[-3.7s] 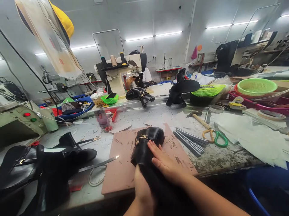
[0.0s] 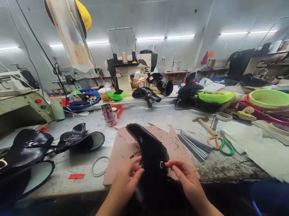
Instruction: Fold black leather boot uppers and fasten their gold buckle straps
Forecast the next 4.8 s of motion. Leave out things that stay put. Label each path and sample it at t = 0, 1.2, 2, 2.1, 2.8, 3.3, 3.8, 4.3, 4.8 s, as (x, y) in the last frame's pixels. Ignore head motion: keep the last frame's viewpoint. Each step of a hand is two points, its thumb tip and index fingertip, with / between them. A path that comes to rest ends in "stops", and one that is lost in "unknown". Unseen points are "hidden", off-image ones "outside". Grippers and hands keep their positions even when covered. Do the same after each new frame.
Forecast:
left hand: (141, 170)/(141, 158) (136, 160)/(130, 159) (154, 179)/(156, 174) (153, 180)/(156, 174) (157, 184)/(158, 175) (158, 179)/(164, 173) (161, 180)/(165, 174) (164, 178)/(162, 175) (162, 180)/(163, 176)
right hand: (173, 167)/(168, 166) (204, 179)/(193, 172) (176, 174)/(167, 177) (173, 173)/(166, 175) (164, 177)/(160, 179) (164, 181)/(157, 181) (172, 170)/(168, 162) (173, 162)/(165, 156) (167, 164)/(160, 164)

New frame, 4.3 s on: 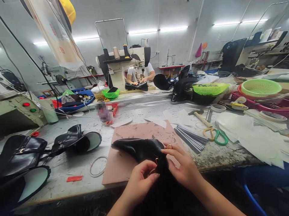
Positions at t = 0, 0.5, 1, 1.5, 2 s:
left hand: (161, 174)/(159, 171) (159, 176)/(160, 172) (160, 173)/(156, 160) (160, 171)/(157, 164) (159, 168)/(154, 163)
right hand: (169, 158)/(161, 153) (163, 160)/(157, 161) (167, 172)/(161, 169) (165, 184)/(160, 180) (169, 181)/(165, 188)

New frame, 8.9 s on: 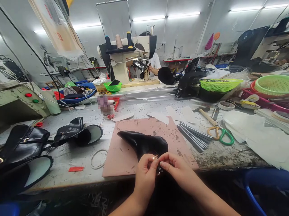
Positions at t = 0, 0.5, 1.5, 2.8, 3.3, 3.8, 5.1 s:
black leather boot upper with gold buckle: (149, 146) (149, 147) (149, 147) (121, 128) (135, 147) hidden (136, 147)
white insert sheet: (159, 118) (159, 118) (159, 118) (159, 118) (159, 118) (156, 116) (177, 114)
left hand: (157, 158)/(157, 164) (156, 157)/(157, 160) (162, 163)/(155, 156) (137, 146)/(140, 148) unknown
right hand: (160, 162)/(157, 163) (157, 169)/(163, 175) (166, 170)/(164, 162) (174, 151)/(173, 137) (157, 148)/(147, 130) (150, 118)/(153, 117) (181, 109)/(178, 111)

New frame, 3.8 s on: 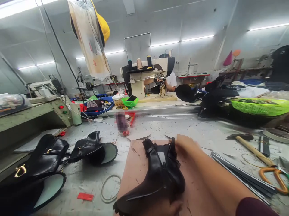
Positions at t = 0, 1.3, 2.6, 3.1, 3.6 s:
black leather boot upper with gold buckle: hidden (157, 178) (157, 172) (158, 170) (168, 163)
white insert sheet: (181, 138) (213, 142) (209, 215) outside (176, 185)
right hand: (172, 138)/(175, 138) (218, 135)/(212, 136) (221, 205)/(210, 193) (168, 204)/(160, 194) (189, 180)/(179, 164)

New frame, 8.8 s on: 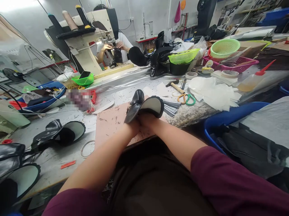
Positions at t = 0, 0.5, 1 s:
black leather boot upper with gold buckle: hidden (124, 112) (116, 116)

